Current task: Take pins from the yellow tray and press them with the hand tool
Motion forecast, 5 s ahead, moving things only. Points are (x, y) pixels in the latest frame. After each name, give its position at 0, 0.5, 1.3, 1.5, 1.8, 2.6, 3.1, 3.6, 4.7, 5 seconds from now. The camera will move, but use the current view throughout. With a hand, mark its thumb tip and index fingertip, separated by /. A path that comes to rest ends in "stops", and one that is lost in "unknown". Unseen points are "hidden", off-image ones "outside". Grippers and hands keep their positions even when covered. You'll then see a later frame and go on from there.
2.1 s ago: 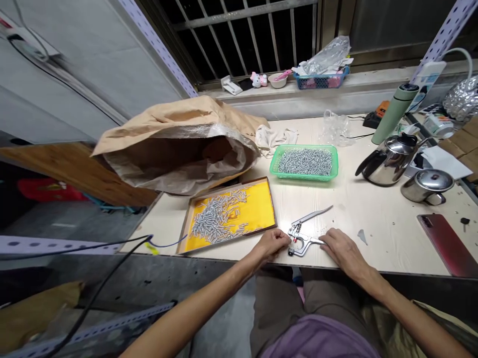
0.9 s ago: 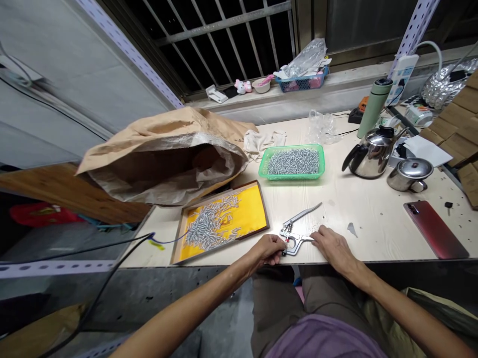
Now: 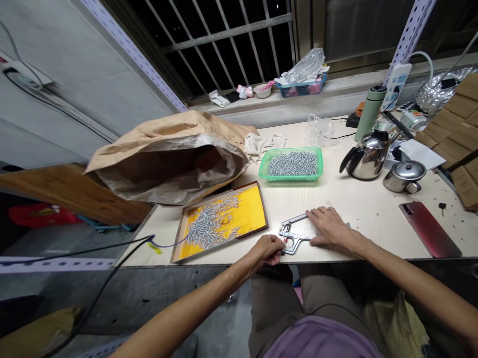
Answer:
silver hand press pliers: (297, 234) (307, 232) (311, 226) (297, 230) stops
left hand: (287, 244)/(282, 245) (304, 242)/(305, 226) (312, 231)/(312, 222) (320, 244)/(323, 231) (328, 252)/(328, 236) (233, 214)/(234, 217) (222, 216)/(226, 218) (284, 237)/(282, 238) (290, 241)/(284, 246) (293, 238)/(284, 246)
right hand: (312, 242)/(306, 214) (313, 241)/(305, 217) (316, 226)/(316, 221) (319, 212)/(320, 212) (302, 215)/(300, 217) (292, 163)/(292, 155) (310, 229)/(307, 231) (315, 236)/(309, 235) (314, 241)/(310, 207) (313, 236)/(313, 217)

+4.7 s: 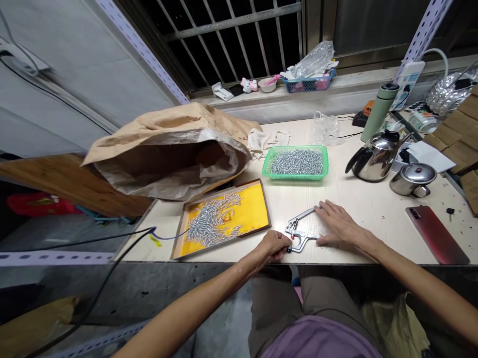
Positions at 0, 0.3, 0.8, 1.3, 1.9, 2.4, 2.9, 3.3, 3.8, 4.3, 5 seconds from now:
silver hand press pliers: (301, 232) (302, 231) (314, 229) (314, 228) (293, 238) (287, 237) (287, 237) (287, 237) (297, 234) stops
small metal pin: hidden hidden hidden hidden hidden hidden hidden (280, 236) (288, 245) (288, 246) hidden
left hand: (293, 241)/(287, 246) (297, 238)/(287, 247) (312, 239)/(314, 220) (314, 233)/(313, 227) (331, 255)/(330, 237) (248, 228)/(253, 227) (229, 211)/(232, 213) (278, 236)/(277, 237) (290, 244)/(283, 250) (291, 246)/(282, 253) (297, 245)/(294, 237)
right hand: (318, 242)/(314, 207) (316, 237)/(317, 218) (320, 240)/(316, 219) (321, 231)/(319, 226) (301, 219)/(300, 221) (285, 243)/(287, 247) (281, 209)/(278, 212) (309, 187)/(304, 180) (323, 242)/(316, 241) (317, 245)/(311, 217) (316, 240)/(308, 223)

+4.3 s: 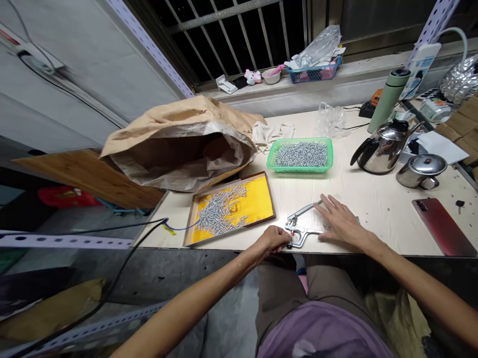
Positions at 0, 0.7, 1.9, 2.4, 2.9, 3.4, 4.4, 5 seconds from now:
small metal pin: hidden hidden hidden hidden hidden (251, 199) (244, 205) (281, 235)
left hand: (295, 237)/(286, 243) (300, 236)/(298, 229) (335, 255)/(336, 237) (311, 264)/(316, 256) (245, 215)/(247, 220) (249, 197)/(250, 198) (245, 204)/(243, 206) (283, 231)/(278, 229)
right hand: (320, 236)/(314, 209) (319, 231)/(311, 215) (323, 204)/(324, 206) (277, 225)/(276, 228) (301, 179)/(296, 171) (251, 198)/(251, 203) (245, 201)/(247, 208) (303, 223)/(296, 215)

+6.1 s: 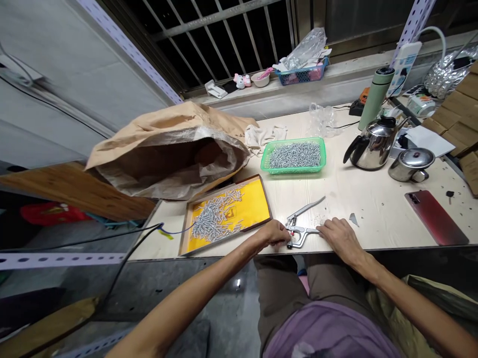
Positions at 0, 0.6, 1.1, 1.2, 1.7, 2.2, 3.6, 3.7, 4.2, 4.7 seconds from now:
silver hand press pliers: (302, 227) (302, 227) (301, 227) (301, 227) (316, 222) (317, 224) (304, 229) stops
left hand: (293, 239)/(285, 241) (297, 240)/(285, 241) (298, 239)/(285, 242) (295, 238)/(285, 245) (314, 231)/(316, 216) (314, 228)/(316, 221) (240, 218)/(242, 225) (240, 217)/(243, 223) (290, 227)/(286, 231) (293, 234)/(289, 240)
right hand: (321, 230)/(319, 231) (321, 237)/(317, 209) (322, 235)/(317, 210) (322, 234)/(318, 213) (321, 231)/(319, 218) (320, 226)/(321, 221) (284, 150)/(280, 141) (289, 154)/(285, 143) (315, 233)/(308, 228) (318, 231)/(312, 231)

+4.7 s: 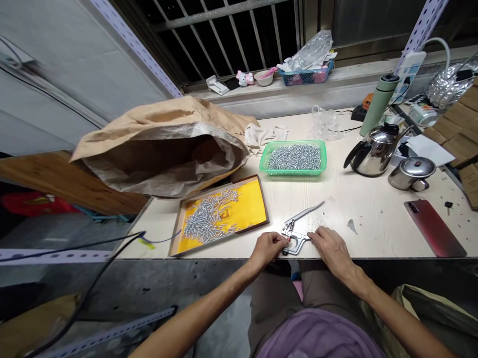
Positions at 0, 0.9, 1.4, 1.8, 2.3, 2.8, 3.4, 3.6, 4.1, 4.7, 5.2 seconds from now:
silver hand press pliers: (298, 232) (298, 233) (298, 233) (306, 231) (312, 231) (313, 235) (300, 236) (300, 238) (301, 230) (301, 225) (304, 224)
small metal pin: (288, 241) (288, 244) (288, 243) hidden hidden hidden (285, 239) (290, 245) (291, 239) (287, 218) (252, 178)
left hand: (290, 240)/(285, 246) (290, 242)/(282, 250) (289, 242)/(285, 251) (302, 241)/(302, 229) (310, 240)/(312, 225) (311, 239)/(311, 236) (282, 237)/(278, 242) (289, 247)/(285, 250) (288, 243)/(286, 244) (289, 211)/(284, 218) (251, 180)/(255, 182)
right hand: (315, 237)/(309, 237) (316, 246)/(310, 210) (315, 243)/(313, 219) (316, 240)/(315, 227) (318, 241)/(316, 225) (319, 237)/(318, 235) (314, 245)/(308, 234) (311, 240)/(305, 237) (313, 231)/(307, 231) (317, 227)/(309, 227) (314, 230)/(310, 225)

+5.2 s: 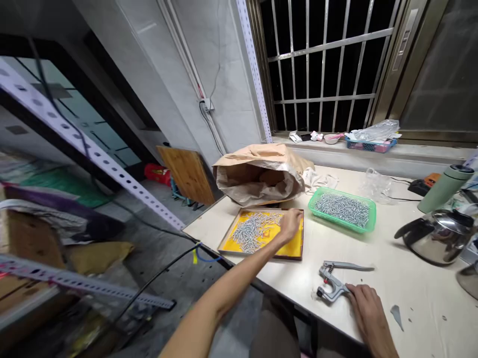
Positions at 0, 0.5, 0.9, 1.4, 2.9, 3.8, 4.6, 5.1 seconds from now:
silver hand press pliers: (335, 281) (331, 284) (332, 282) (333, 283) (334, 296) (346, 298) (328, 291) (334, 286)
small metal pin: hidden hidden (304, 257) (321, 287) (319, 302) hidden hidden hidden
left hand: (301, 214)/(302, 217) (282, 220)/(284, 221) (301, 254)/(301, 255) (326, 288)/(317, 293) (327, 308)/(313, 306) (340, 306)/(345, 290) (360, 345)/(368, 324) (323, 320)/(325, 313)
right hand: (349, 295)/(344, 286) (346, 294)/(341, 287) (347, 293)/(342, 289) (349, 293)/(343, 292) (358, 291)/(358, 287) (350, 312)/(354, 297) (360, 271)/(360, 276) (313, 293)/(315, 299)

